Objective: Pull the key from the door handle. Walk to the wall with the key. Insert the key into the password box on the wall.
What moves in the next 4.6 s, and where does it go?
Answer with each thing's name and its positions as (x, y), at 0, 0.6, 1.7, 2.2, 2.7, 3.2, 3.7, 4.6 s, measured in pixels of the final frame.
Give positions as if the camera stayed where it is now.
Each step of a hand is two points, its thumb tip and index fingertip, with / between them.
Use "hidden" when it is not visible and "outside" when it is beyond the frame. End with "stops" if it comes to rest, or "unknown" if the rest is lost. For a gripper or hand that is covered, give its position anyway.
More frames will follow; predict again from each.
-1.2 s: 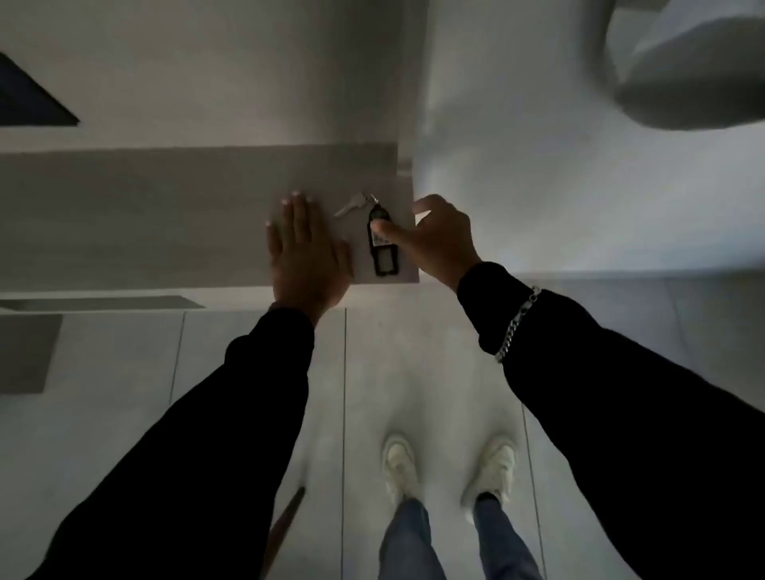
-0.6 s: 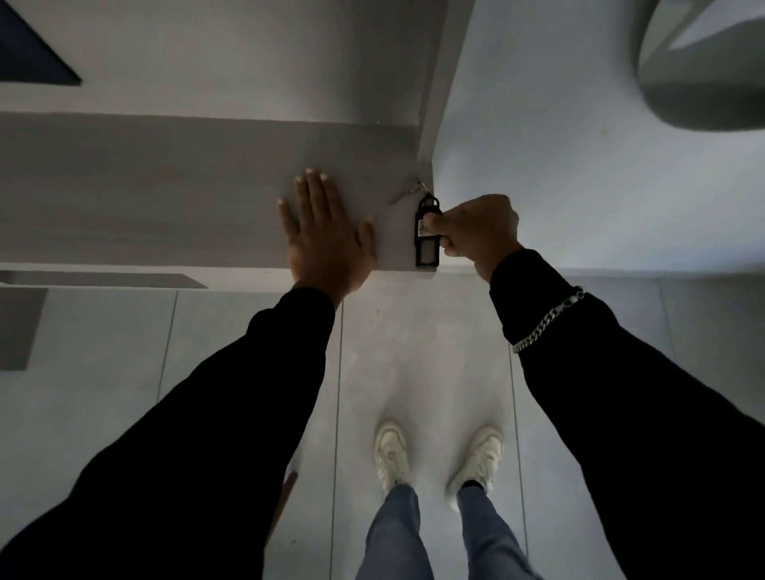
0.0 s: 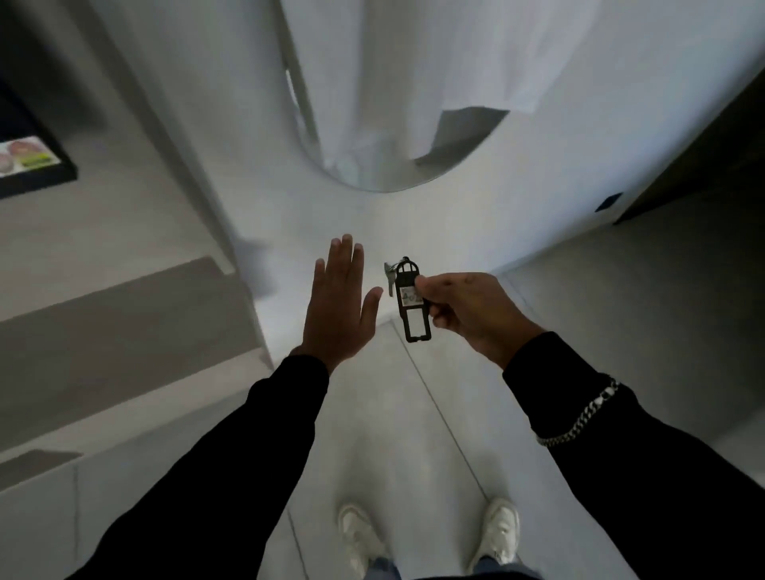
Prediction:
key with black numbered key tag: (410, 297) outside outside outside outside outside outside outside
left hand: (371, 290)/(352, 250) (764, 229)/(736, 176) outside outside outside outside outside outside
right hand: (414, 281)/(410, 295) outside outside outside outside outside outside outside

